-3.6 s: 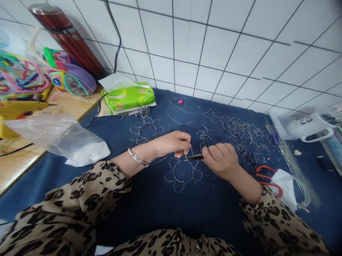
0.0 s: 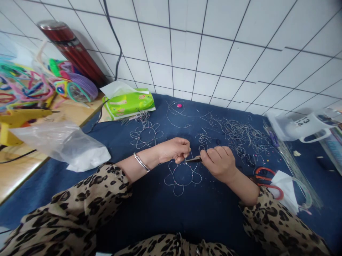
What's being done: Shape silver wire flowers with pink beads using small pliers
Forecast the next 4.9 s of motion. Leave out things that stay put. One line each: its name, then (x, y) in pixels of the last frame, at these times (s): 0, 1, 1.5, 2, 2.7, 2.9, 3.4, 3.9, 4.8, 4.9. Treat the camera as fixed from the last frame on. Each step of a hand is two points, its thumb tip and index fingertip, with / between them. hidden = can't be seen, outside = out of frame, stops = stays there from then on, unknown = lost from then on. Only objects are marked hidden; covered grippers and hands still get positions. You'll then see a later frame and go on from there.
small dark pliers: (197, 159) (197, 160) (197, 160) (199, 163) (203, 164) (200, 161) (203, 152) (199, 157) stops
thin silver wire piece: (189, 154) (189, 154) (187, 155) (189, 157) (191, 156) (191, 156) (186, 145) (190, 148) (191, 149) (191, 144)
left hand: (190, 152)/(187, 152) (191, 149)/(186, 150) (191, 144)/(187, 150) (193, 151)/(189, 156) (194, 163)/(191, 166) (193, 151)/(191, 155) (191, 138)/(190, 143) (193, 141)/(192, 146) (192, 144)/(191, 149) (190, 139)/(189, 144)
right hand: (203, 156)/(202, 153) (203, 158)/(204, 155) (197, 161)/(205, 162) (194, 167)/(204, 168) (196, 169)/(207, 171) (197, 165)/(206, 167) (200, 155)/(207, 157) (197, 159)/(205, 159) stops

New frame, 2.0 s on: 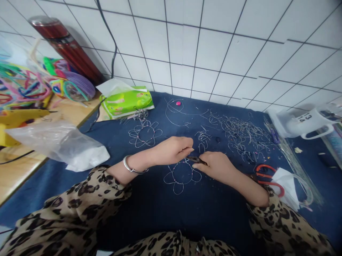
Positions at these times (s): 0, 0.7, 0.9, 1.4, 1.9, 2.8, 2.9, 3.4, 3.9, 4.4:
small dark pliers: (198, 161) (203, 163) (200, 159) (203, 150) (199, 155) (199, 156) (199, 154) (203, 147) stops
thin silver wire piece: (189, 155) (190, 154) (191, 154) (185, 143) (189, 146) (190, 147) (190, 142) stops
left hand: (192, 150)/(188, 154) (193, 161)/(191, 164) (192, 149)/(191, 153) (190, 136)/(189, 141) (192, 139)/(192, 144) (192, 142)/(191, 148) (189, 137)/(188, 143) (187, 135)/(186, 138) (189, 135)/(188, 138) (192, 137)/(189, 137)
right hand: (194, 165)/(204, 166) (196, 168)/(207, 169) (196, 164)/(206, 165) (200, 153)/(207, 155) (197, 157)/(205, 157) (197, 159)/(205, 159) (198, 156)/(206, 157) (203, 150)/(210, 151) stops

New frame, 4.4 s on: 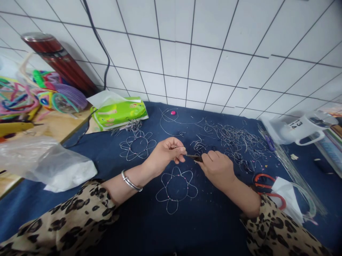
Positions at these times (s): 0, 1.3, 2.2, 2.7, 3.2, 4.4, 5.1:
right hand: (198, 162)/(206, 163) (198, 162)/(205, 164) (193, 167)/(205, 173) (194, 165)/(204, 169) (196, 164)/(204, 164) (194, 168)/(204, 168) (194, 168)/(204, 169)

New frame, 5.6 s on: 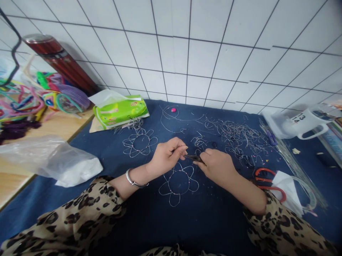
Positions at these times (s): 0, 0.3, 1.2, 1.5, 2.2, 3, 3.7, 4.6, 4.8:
left hand: (186, 148)/(186, 151) (186, 148)/(186, 152) (185, 143)/(184, 148) (184, 145)/(185, 149) (185, 146)/(185, 151) (186, 145)/(185, 150) (183, 141)/(182, 146) (187, 145)/(184, 150) (187, 145)/(184, 150)
right hand: (197, 162)/(205, 162) (198, 162)/(206, 162) (199, 159)/(205, 158) (197, 160)/(205, 160) (198, 161)/(205, 161) (200, 159)/(206, 162) (200, 159)/(207, 161) (203, 156)/(206, 159) (203, 157)/(206, 160)

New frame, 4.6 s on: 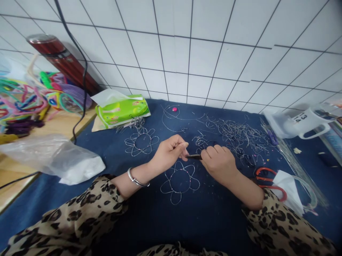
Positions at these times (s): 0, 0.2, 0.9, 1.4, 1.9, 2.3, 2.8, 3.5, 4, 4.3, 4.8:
small dark pliers: (197, 156) (197, 157) (195, 159) (197, 154) (201, 152) (200, 152) (212, 151) (203, 156) stops
thin silver wire piece: (186, 151) (186, 151) (186, 153) (186, 148) (188, 144) (188, 143) (180, 138) (181, 147) (184, 148) (185, 148) (187, 149)
left hand: (188, 144)/(185, 149) (188, 144)/(185, 149) (189, 146)/(187, 152) (186, 141)/(185, 145) (185, 142)/(184, 146) (184, 140)/(184, 143) (182, 137)/(182, 140) (183, 138)/(182, 143) (184, 141)/(184, 145) (184, 142)/(184, 144) (187, 145)/(184, 146)
right hand: (204, 155)/(207, 158) (204, 156)/(207, 159) (199, 160)/(205, 161) (199, 157)/(206, 159) (197, 154)/(206, 158) (197, 154)/(204, 159) (202, 156)/(199, 155) (197, 163)/(206, 154) (198, 160)/(208, 156) (198, 160)/(209, 157) (199, 158)/(212, 158)

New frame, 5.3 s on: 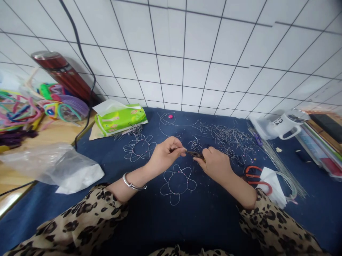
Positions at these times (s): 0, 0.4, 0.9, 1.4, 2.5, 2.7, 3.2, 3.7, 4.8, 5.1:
small dark pliers: (198, 155) (197, 155) (198, 156) (197, 156) (199, 156) (193, 159) stops
right hand: (196, 158)/(206, 158) (199, 157)/(206, 158) (197, 157)/(206, 157) (197, 158)/(206, 159) (195, 160)/(203, 165) (193, 163)/(197, 176) (192, 165)/(197, 178) (192, 165)/(198, 178) stops

